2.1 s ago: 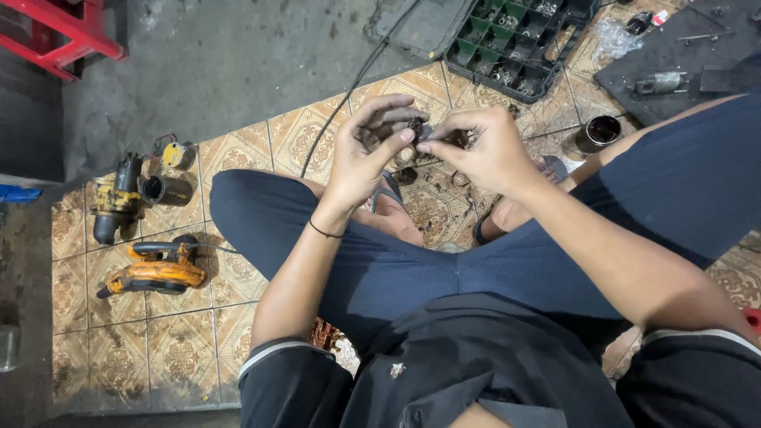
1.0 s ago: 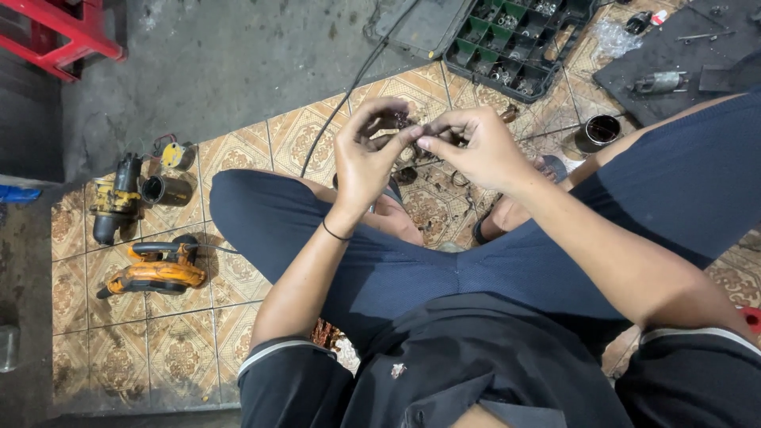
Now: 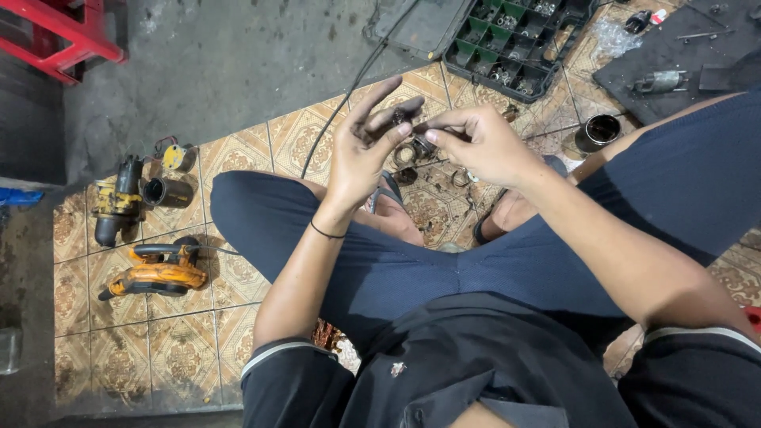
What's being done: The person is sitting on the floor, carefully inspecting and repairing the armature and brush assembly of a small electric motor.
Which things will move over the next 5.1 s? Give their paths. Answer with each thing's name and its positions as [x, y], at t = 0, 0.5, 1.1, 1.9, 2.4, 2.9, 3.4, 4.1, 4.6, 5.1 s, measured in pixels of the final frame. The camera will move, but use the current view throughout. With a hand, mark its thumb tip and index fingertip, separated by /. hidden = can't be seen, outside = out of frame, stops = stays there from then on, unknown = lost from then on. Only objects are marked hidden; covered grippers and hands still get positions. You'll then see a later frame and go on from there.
small dark motor brush assembly with copper wire: [402, 118] [412, 120] [411, 128] [420, 126] [418, 133] [419, 138] [418, 139] [418, 157] [421, 135] [420, 151]
left hand: [409, 132]/[396, 80] [409, 127]/[395, 99] [420, 132]/[385, 112] [416, 130]/[405, 99] [426, 142]/[422, 111] [432, 148]/[425, 101] [431, 152]/[424, 119] [421, 166]/[427, 115] [414, 148]/[396, 80] [416, 160]/[420, 113]
right hand: [431, 139]/[417, 134] [434, 137]/[423, 135] [430, 139]/[421, 133] [428, 145]/[427, 142] [428, 155]/[424, 151] [428, 153]/[426, 149] [428, 154]/[427, 152] [423, 180]/[428, 174] [421, 160]/[421, 156] [427, 160]/[435, 167]

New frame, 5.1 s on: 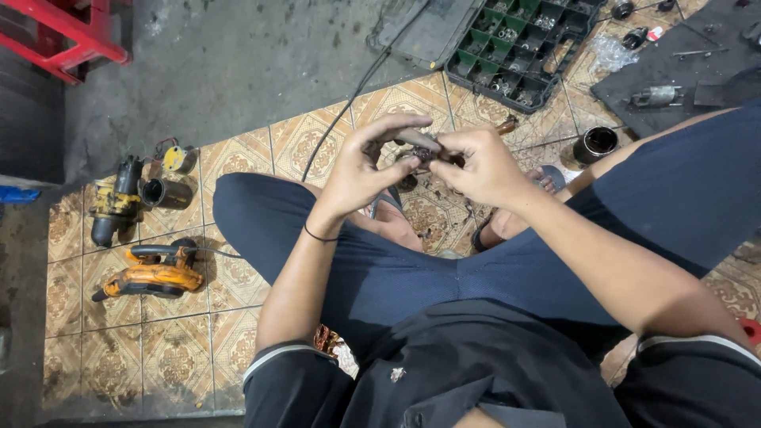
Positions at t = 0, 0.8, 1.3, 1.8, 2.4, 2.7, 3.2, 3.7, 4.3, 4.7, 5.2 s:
small dark motor brush assembly with copper wire: [424, 155] [422, 143] [423, 140] [423, 149] [424, 155] [422, 138] [406, 138] [412, 136] [412, 135] [402, 130] [397, 134]
left hand: [421, 163]/[426, 117] [440, 168]/[426, 108] [435, 154]/[415, 99] [441, 168]/[427, 105] [433, 164]/[435, 137] [432, 150]/[420, 120] [409, 152]/[413, 120] [417, 145]/[420, 107] [409, 140]/[409, 94] [396, 135]/[391, 97] [412, 140]/[422, 116]
right hand: [430, 164]/[438, 171] [432, 164]/[428, 158] [431, 160]/[429, 156] [432, 169]/[430, 168] [436, 175]/[432, 168] [427, 158]/[427, 160] [475, 154]/[471, 145] [454, 142]/[445, 143] [441, 127]/[436, 132] [428, 146]/[418, 148] [455, 126]/[445, 127]

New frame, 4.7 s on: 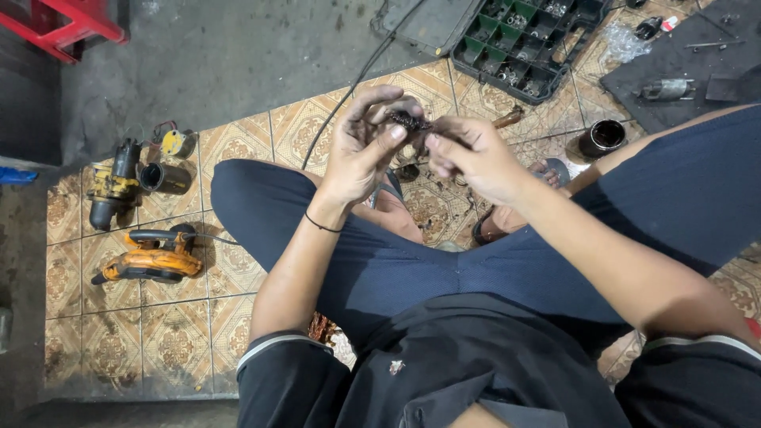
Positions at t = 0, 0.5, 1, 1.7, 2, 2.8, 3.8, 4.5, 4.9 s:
small dark motor brush assembly with copper wire: [407, 121] [402, 125] [395, 136] [430, 136] [434, 135] [408, 120] [426, 126] [428, 130] [419, 134]
left hand: [401, 126]/[397, 86] [417, 131]/[428, 107] [410, 133]/[422, 126] [421, 134]/[433, 115] [433, 136]/[432, 118] [427, 128]/[417, 103] [440, 139]/[422, 91] [443, 146]/[430, 109] [418, 131]/[418, 101]
right hand: [433, 138]/[423, 140] [462, 118]/[451, 118] [435, 161]/[419, 163] [450, 128]/[443, 125] [447, 130]/[443, 125] [438, 137]/[436, 133] [435, 147]/[433, 138] [434, 150]/[433, 138] [443, 152]/[438, 145]

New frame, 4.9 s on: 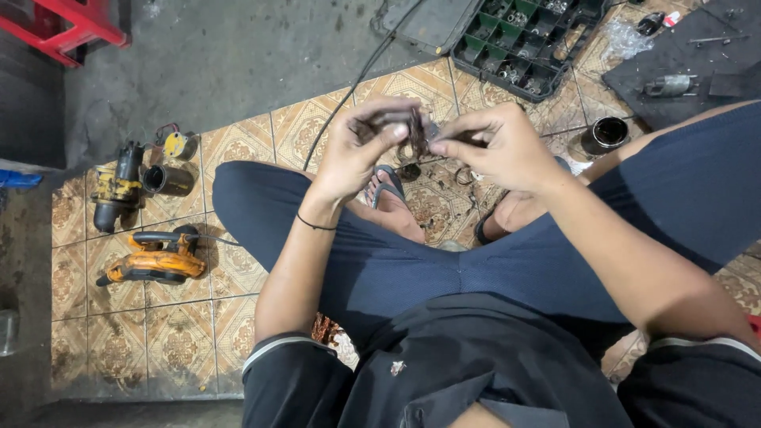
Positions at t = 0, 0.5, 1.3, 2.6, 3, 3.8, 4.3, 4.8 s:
small dark motor brush assembly with copper wire: [416, 131] [418, 128] [418, 130] [419, 130] [426, 129] [365, 109] [385, 113] [401, 111]
left hand: [415, 127]/[415, 97] [411, 126]/[420, 102] [422, 137]/[414, 94] [444, 144]/[428, 102] [439, 140]/[437, 106] [380, 117]/[380, 93] [382, 123]/[373, 72] [394, 114]/[392, 89]
right hand: [440, 148]/[436, 142] [435, 134]/[427, 128] [435, 141]/[433, 132] [438, 148]/[430, 138] [438, 154]/[432, 147] [481, 127]/[475, 121] [496, 75]/[489, 63] [431, 140]/[425, 100]

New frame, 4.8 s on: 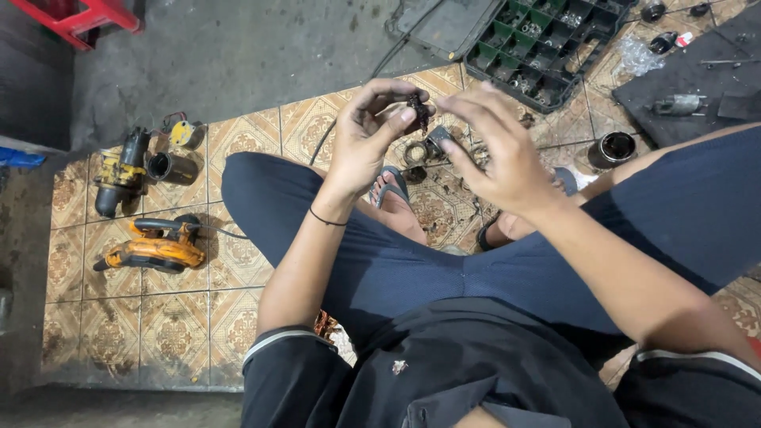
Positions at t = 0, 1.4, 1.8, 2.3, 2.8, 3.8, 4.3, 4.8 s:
small dark motor brush assembly with copper wire: [419, 112] [432, 123] [436, 127] [435, 136] stops
left hand: [411, 114]/[410, 89] [429, 127]/[427, 90] [443, 134]/[442, 107] [431, 135]/[438, 100] [439, 142]/[436, 100] [427, 129]/[443, 114] [439, 141]/[436, 104] [441, 145]/[436, 109]
right hand: [445, 142]/[443, 103] [444, 143]/[442, 137] [442, 144]/[440, 144] [433, 157]/[436, 147] [443, 156]/[443, 148] [441, 155]/[444, 151] [436, 159]/[445, 152] [436, 165]/[441, 162]

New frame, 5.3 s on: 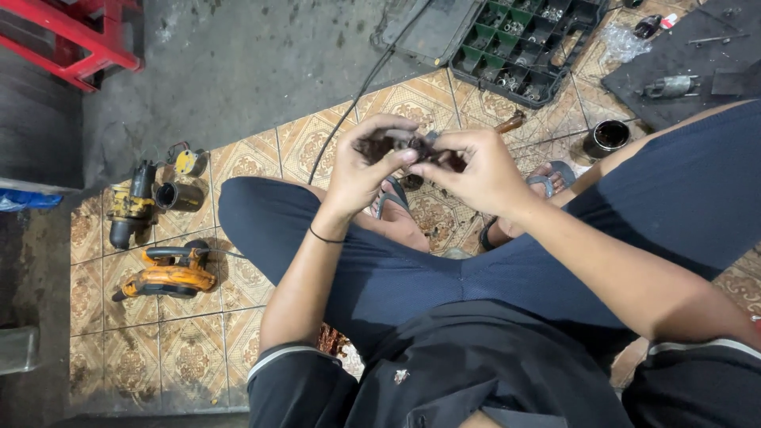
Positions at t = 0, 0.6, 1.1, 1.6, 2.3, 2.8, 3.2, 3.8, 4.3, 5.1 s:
small dark motor brush assembly with copper wire: [419, 149] [407, 161] [427, 151] [428, 167] [442, 127] [427, 126] [432, 144] [436, 133] stops
left hand: [422, 157]/[415, 124] [410, 161]/[410, 112] [439, 163]/[422, 113] [429, 176]/[424, 115] [455, 140]/[444, 112] [443, 127]/[438, 112] [438, 152]/[442, 109] [452, 147]/[445, 116] [455, 145]/[440, 107] [452, 144]/[436, 106]
right hand: [423, 169]/[426, 168] [415, 182]/[426, 181] [425, 168]/[453, 179] [439, 185]/[442, 195] [450, 151]/[454, 156] [458, 134]/[451, 131] [453, 141]/[441, 138] [452, 130]/[447, 121] [446, 137]/[446, 128] [439, 153]/[451, 146]

